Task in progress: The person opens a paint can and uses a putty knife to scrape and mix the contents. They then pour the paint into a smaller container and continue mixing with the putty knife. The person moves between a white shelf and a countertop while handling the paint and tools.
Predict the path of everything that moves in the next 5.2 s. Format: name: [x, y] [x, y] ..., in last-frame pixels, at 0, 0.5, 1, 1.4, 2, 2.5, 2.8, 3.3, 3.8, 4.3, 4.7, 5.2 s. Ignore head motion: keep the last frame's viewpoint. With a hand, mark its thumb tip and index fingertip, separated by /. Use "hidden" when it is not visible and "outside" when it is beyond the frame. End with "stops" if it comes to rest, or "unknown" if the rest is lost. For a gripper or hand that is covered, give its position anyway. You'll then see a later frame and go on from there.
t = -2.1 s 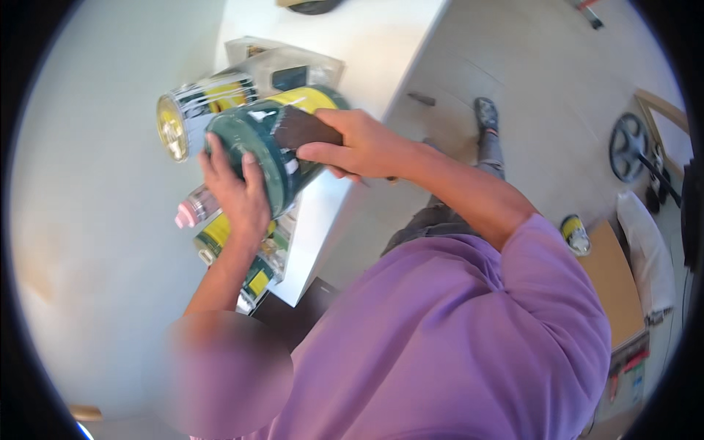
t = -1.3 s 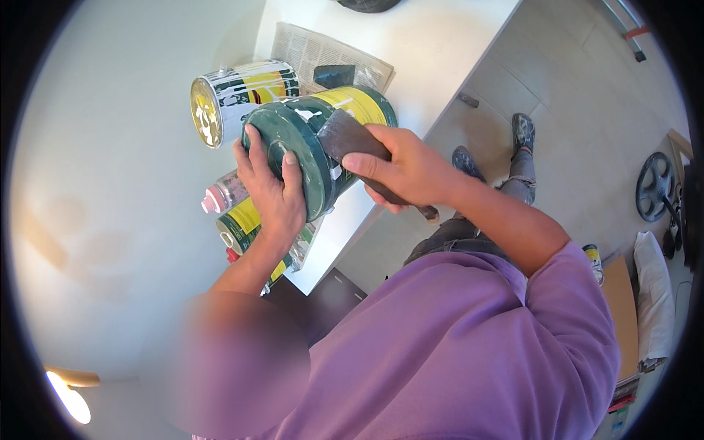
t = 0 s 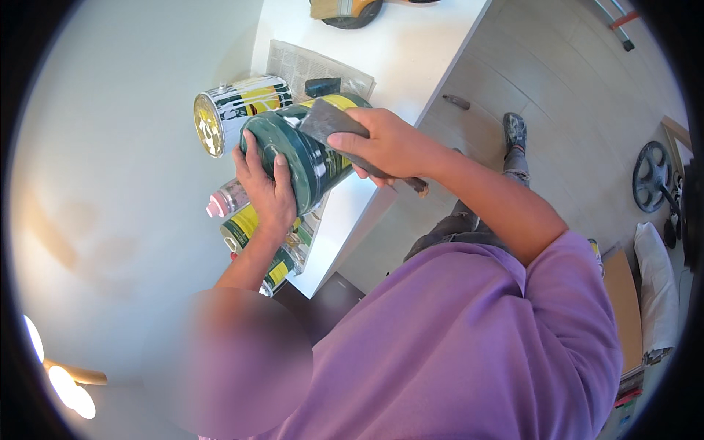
green and yellow paint can with wire handle: [310, 148] [315, 143] [314, 143] [310, 146] [316, 143] [312, 136] [292, 148] [273, 105] [264, 176] [282, 141] [287, 147] [294, 136]
green can lid with white underside: [275, 163] [277, 166] [274, 166] [276, 166] [275, 165] [277, 151] [248, 155] [227, 109] [223, 182] [257, 143] [254, 154] [257, 142]
long dark putty knife: [350, 141] [353, 144] [346, 141] [313, 127] [316, 132] [365, 158] [416, 147] [443, 138] [456, 155] [412, 177] [350, 180] [330, 168]
left hand: [282, 160]/[247, 134] [283, 162]/[248, 132] [284, 161]/[245, 133] [285, 160]/[248, 132] [283, 160]/[248, 133] [326, 165]/[262, 126] [287, 184]/[259, 149] [255, 162]/[235, 143] [253, 227]/[235, 213] [282, 191]/[273, 181] [284, 184]/[243, 142] [270, 133]/[234, 94]
right hand: [332, 140]/[344, 142] [338, 142]/[347, 158] [327, 138]/[331, 154] [319, 145]/[335, 124] [324, 153]/[342, 141] [351, 152]/[358, 153] [404, 149]/[408, 148] [431, 133]/[433, 133] [444, 160]/[448, 154] [400, 175]/[403, 170] [337, 176]/[342, 177] [315, 162]/[318, 163]

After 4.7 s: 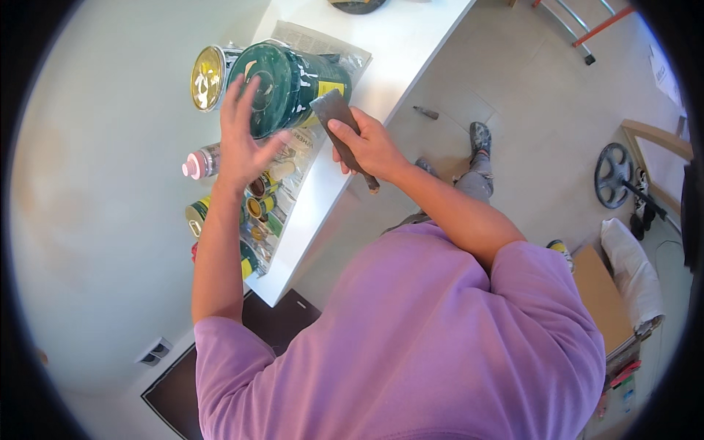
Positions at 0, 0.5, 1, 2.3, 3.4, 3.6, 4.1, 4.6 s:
green can lid with white underside: [261, 89] [263, 90] [263, 88] [251, 83] [247, 91] [247, 86] [235, 84] [211, 104]
long dark putty knife: [343, 132] [323, 120] [317, 106] [349, 52] [315, 46] stops
left hand: [282, 124]/[253, 78] [275, 82]/[249, 45] [275, 82]/[250, 47] [296, 111]/[275, 81] [301, 108]/[278, 90] [295, 109]/[277, 94] [258, 109]/[248, 105] [246, 110]/[234, 105]
right hand: [333, 123]/[334, 131] [315, 107]/[312, 117] [306, 109]/[318, 111] [351, 56]/[360, 54] [294, 46]/[287, 45] [293, 48]/[285, 47] [296, 53]/[287, 50] [303, 53]/[293, 50]

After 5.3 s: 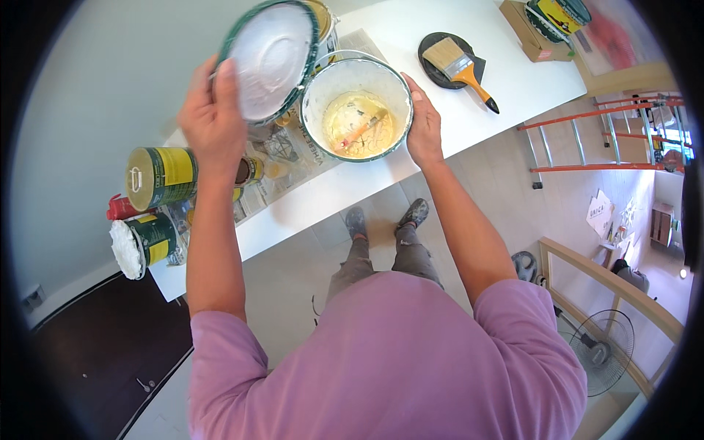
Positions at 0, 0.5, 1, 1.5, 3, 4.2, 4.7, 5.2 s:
green and yellow paint can with wire handle: [355, 110] [371, 128] [361, 106] [378, 106] [496, 269] [432, 243] [431, 245] [491, 261]
green can lid with white underside: [267, 60] [255, 191] [281, 200] [303, 190] [358, 142] stops
small dark scraper: [385, 172] [385, 172] [385, 172] [385, 172] [385, 172] [385, 172] [401, 203] [421, 198]
thin paintbrush with red tip: [361, 130] [360, 138] [361, 131] [376, 133] [483, 273] [431, 238] [426, 240] [485, 262]
left hand: [227, 67]/[229, 58] [206, 213]/[219, 196] [238, 216]/[251, 203] [262, 200]/[273, 187] [386, 226]/[381, 231] [382, 175]/[375, 183] [404, 211]/[394, 208] [411, 221]/[399, 205]
right hand: [419, 91]/[402, 77] [433, 111]/[419, 95] [418, 85]/[408, 94] [446, 89]/[437, 96] [524, 290]/[516, 286] [450, 267]/[445, 265] [448, 268]/[442, 266] [521, 273]/[514, 272]

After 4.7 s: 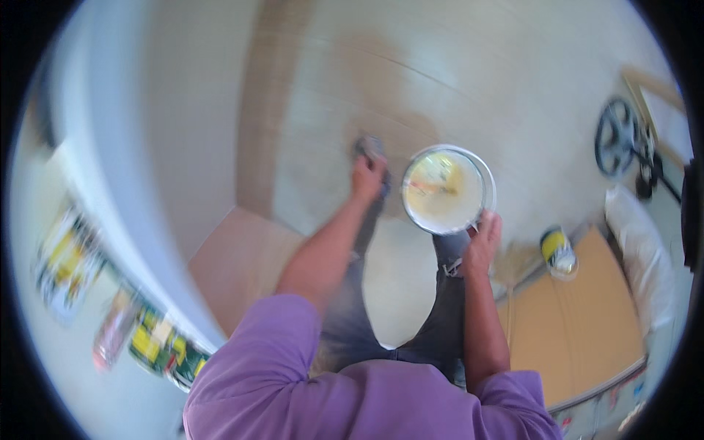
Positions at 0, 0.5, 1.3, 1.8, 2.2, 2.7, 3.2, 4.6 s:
green and yellow paint can with wire handle: [444, 190] [534, 253] [309, 388] [134, 380] [189, 423] [219, 414] [210, 377] [210, 378]
long dark putty knife: [97, 197] [97, 197] [97, 197] [97, 197] [97, 197] [153, 94] [153, 54] [166, 373]
small dark scraper: [367, 152] [191, 303] [111, 222] [113, 229] [115, 236] [115, 236] [115, 236] hidden
thin paintbrush with red tip: [431, 187] [515, 261] [288, 364] [153, 375] [188, 429] [221, 414] [212, 378] [210, 382]
left hand: [384, 156]/[373, 158] [233, 320]/[221, 292] [130, 207]/[125, 209] [108, 378]/[104, 353] [197, 415]/[196, 403] [239, 421]/[239, 412] [222, 383]/[222, 374] [216, 386]/[217, 384]
right hand: [492, 215]/[483, 213] [622, 275]/[605, 266] unknown

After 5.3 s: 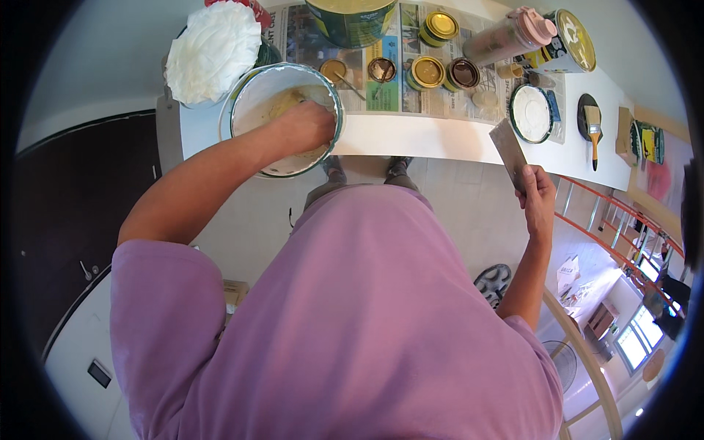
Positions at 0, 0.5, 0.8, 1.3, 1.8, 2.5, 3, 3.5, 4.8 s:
long dark putty knife: [512, 157] [508, 159] [500, 152] [340, 120] [255, 145] [300, 122] [338, 132] [345, 123] [399, 126]
thin paintbrush with red tip: [290, 113] [294, 104] [278, 105] [246, 125] [229, 150] [207, 147] outside outside outside
left hand: [321, 136]/[321, 134] [293, 104]/[291, 97] [269, 98]/[270, 93] [235, 121]/[235, 111] [231, 149]/[225, 139] [199, 134]/[198, 129] outside outside/[258, 2] [186, 160]/[241, 74]
right hand: [526, 165]/[518, 174] [523, 168]/[515, 176] [515, 161]/[510, 167] [382, 122]/[380, 105] [285, 137]/[287, 129] [330, 120]/[333, 114] [363, 140]/[364, 119] [366, 133]/[366, 107] [428, 142]/[415, 132]

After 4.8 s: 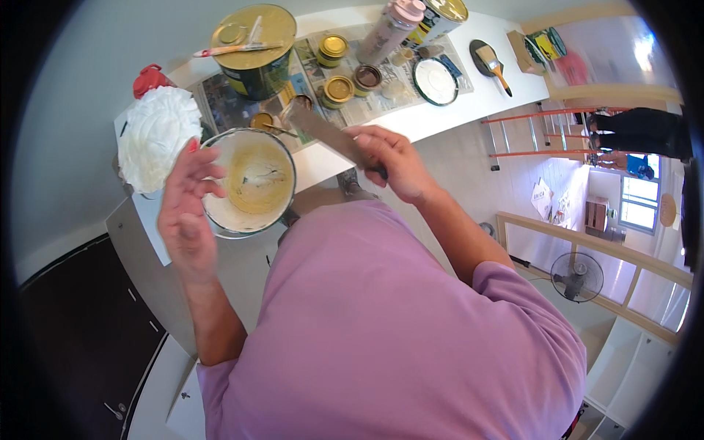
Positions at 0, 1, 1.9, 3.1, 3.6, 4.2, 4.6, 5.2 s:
green and yellow paint can with wire handle: [246, 181] [246, 181] [246, 181] [246, 181] [259, 167] [260, 166] [260, 166] [266, 159]
long dark putty knife: [336, 139] [427, 141] [417, 152] [255, 174] [251, 175] [259, 177] [247, 175] [250, 161]
left hand: [182, 221]/[196, 142] [363, 232]/[335, 236] [335, 250]/[334, 253] [241, 242]/[249, 249] [197, 213]/[203, 191] [198, 196]/[203, 173] [202, 193]/[204, 174] [207, 187]/[206, 170]
right hand: [364, 140]/[350, 138] [445, 135]/[431, 134] [435, 141]/[422, 143] [272, 163]/[274, 163] [274, 172]/[275, 172] [278, 167]/[276, 166] [261, 167]/[263, 163] [263, 158]/[269, 154]

